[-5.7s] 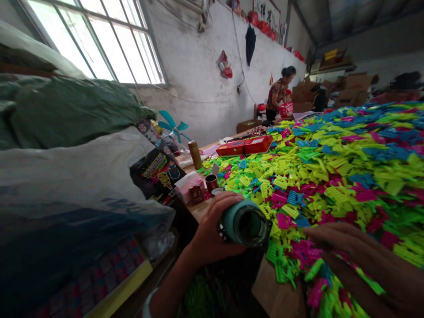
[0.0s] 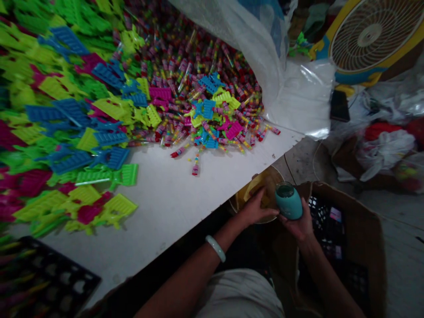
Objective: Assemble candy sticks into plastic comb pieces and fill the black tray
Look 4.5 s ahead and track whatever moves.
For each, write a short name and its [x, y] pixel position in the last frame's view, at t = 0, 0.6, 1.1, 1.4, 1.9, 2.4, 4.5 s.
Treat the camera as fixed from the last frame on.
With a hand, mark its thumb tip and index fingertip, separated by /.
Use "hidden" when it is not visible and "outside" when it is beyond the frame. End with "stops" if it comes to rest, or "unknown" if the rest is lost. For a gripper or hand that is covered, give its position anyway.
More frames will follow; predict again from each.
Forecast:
teal thermos bottle: [289, 201] [270, 202] [286, 191] [281, 199] [279, 208] [279, 211] [264, 205]
right hand: [301, 197]/[286, 197] [278, 216]/[277, 195] [273, 202]/[283, 190] [274, 201]/[281, 192] [274, 220]/[280, 198] [269, 227]/[280, 191] [268, 207]/[274, 195]

